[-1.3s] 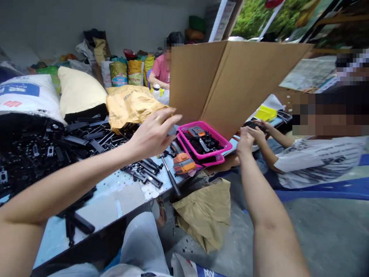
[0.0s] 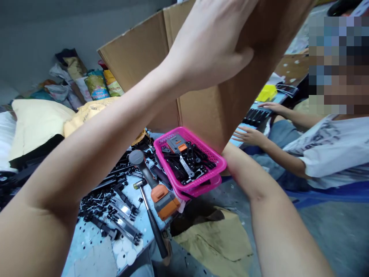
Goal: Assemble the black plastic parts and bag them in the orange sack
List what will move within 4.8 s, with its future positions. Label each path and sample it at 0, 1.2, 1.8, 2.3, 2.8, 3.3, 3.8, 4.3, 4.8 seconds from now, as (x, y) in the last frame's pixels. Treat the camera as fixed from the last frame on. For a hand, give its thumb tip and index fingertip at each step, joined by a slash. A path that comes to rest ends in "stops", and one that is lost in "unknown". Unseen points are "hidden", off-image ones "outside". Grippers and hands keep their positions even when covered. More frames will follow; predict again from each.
folded cardboard sheet: (210, 81) outside stops
left hand: (240, 103)/(220, 61) (16, 219)/outside outside outside outside outside outside outside outside

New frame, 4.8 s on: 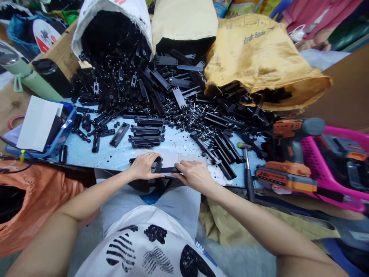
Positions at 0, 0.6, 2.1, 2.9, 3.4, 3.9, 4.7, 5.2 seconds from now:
small hammer: (248, 171) (248, 171) (250, 152) (246, 164) stops
black plastic folding stand: (155, 163) (157, 159) (161, 160) (163, 164) (164, 160) (158, 160) (161, 161) (170, 162)
narrow black plastic strip: (170, 170) (169, 160) (176, 165) (176, 166) (186, 168) stops
left hand: (163, 177)/(161, 158) (151, 162)/(154, 156) (168, 169)/(164, 157) (169, 166)/(167, 153) (181, 133)/(184, 133) (143, 154)/(142, 151) (152, 166)/(152, 157) (172, 170)/(169, 160)
right hand: (173, 173)/(179, 169) (171, 165)/(174, 163) (247, 162)/(244, 169) (179, 168)/(181, 165) (202, 138)/(199, 134) (190, 129)/(188, 127) (177, 167)/(172, 159) (177, 170)/(174, 160)

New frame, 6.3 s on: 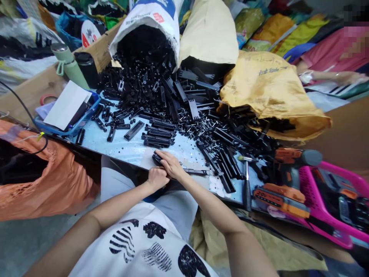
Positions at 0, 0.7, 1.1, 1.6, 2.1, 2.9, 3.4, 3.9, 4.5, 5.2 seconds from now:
black plastic folding stand: (161, 162) (160, 161) (159, 156) (159, 155) (169, 157) (172, 162) (171, 158) (160, 154) (163, 163) (159, 168)
narrow black plastic strip: (195, 172) (195, 172) (195, 172) (189, 181) (181, 193) (168, 193) (159, 181) hidden hidden hidden
left hand: (168, 174)/(165, 174) (160, 172)/(156, 172) (155, 166)/(154, 162) (155, 158)/(153, 157) (161, 162)/(163, 148) (163, 164)/(168, 148) (162, 152)/(172, 142) (156, 155)/(156, 147) (158, 165)/(155, 164) (158, 170)/(153, 175)
right hand: (160, 161)/(154, 151) (159, 157)/(156, 149) (160, 149)/(159, 142) (159, 150)/(158, 146) (170, 162)/(169, 144) (168, 171)/(178, 148) (166, 163)/(182, 146) (162, 158)/(160, 145) (153, 147)/(153, 145) (153, 162)/(150, 157)

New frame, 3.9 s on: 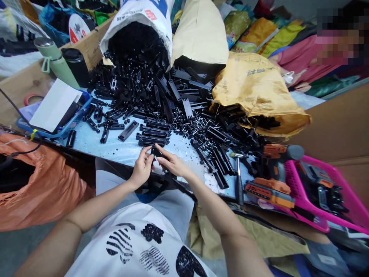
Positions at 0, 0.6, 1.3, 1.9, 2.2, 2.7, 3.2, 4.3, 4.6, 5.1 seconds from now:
black plastic folding stand: (157, 155) (159, 164) (155, 168) (172, 174) (171, 174) (170, 160) (172, 160) (172, 161) (170, 164) (170, 219)
narrow black plastic strip: hidden hidden hidden (182, 179) (182, 176) (182, 170) (182, 165) (182, 164) (178, 166) (181, 225)
left hand: (153, 156)/(153, 148) (155, 166)/(152, 165) (155, 171)/(150, 176) (168, 167)/(162, 167) (165, 163)/(157, 166) (166, 153)/(158, 155) (157, 159)/(162, 155) (165, 158)/(158, 153) (164, 158)/(153, 157) (157, 196)/(157, 195)
right hand: (159, 159)/(157, 145) (150, 147)/(149, 145) (150, 163)/(146, 158) (184, 182)/(191, 182) (179, 177)/(186, 181) (170, 166)/(172, 153) (240, 182)/(244, 183) (212, 169)/(222, 162) (175, 169)/(184, 166) (198, 229)/(190, 211)

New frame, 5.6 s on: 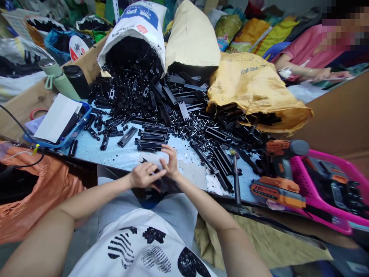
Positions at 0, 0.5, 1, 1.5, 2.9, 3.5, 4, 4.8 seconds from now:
black plastic folding stand: (161, 181) (154, 152) (148, 152) stops
black plastic folding stand: hidden hidden (162, 107) (163, 120) (173, 163) (164, 165) (169, 175) (159, 169)
left hand: (159, 190)/(164, 175) (156, 159)/(154, 141) (137, 138)/(135, 130) (131, 116)/(128, 115) (165, 163)/(168, 155) (157, 165)/(161, 159) (159, 169)/(169, 167) (166, 178)/(165, 165)
right hand: (161, 157)/(159, 149) (149, 135)/(150, 127) (164, 116)/(168, 105) (161, 132)/(164, 123) (170, 169)/(169, 153) (160, 171)/(160, 158) (233, 136)/(232, 136) (171, 180)/(175, 178)

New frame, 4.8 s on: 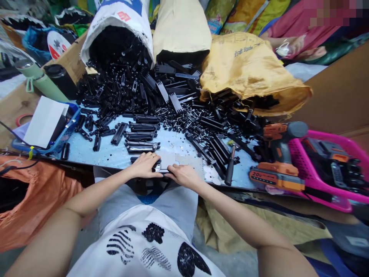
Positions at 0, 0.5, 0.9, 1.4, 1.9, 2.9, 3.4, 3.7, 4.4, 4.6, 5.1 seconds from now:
black plastic folding stand: (153, 165) (153, 163) (155, 162) (155, 162) (153, 163) (154, 162) (162, 165) (164, 165) (164, 170) (163, 172) (153, 190)
narrow black plastic strip: (167, 172) (165, 168) (174, 172) (177, 171) (177, 171) (177, 171) (177, 170) (177, 170) (173, 172) (172, 174) (164, 191)
left hand: (161, 173)/(160, 160) (162, 174)/(158, 163) (169, 128)/(170, 129) (143, 147)/(146, 146) (139, 157)/(143, 160) (142, 160)/(146, 155) (165, 174)/(166, 162) (165, 172)/(165, 163) (158, 167)/(155, 162) (155, 169)/(153, 167) (142, 181)/(136, 181)
right hand: (166, 174)/(171, 171) (167, 170)/(172, 166) (177, 169)/(179, 165) (178, 131)/(178, 129) (175, 143)/(175, 140) (171, 164)/(170, 167) (170, 168)/(165, 163) (172, 173)/(167, 162) (173, 175)/(182, 170) (172, 180)/(180, 174) (167, 201)/(176, 189)

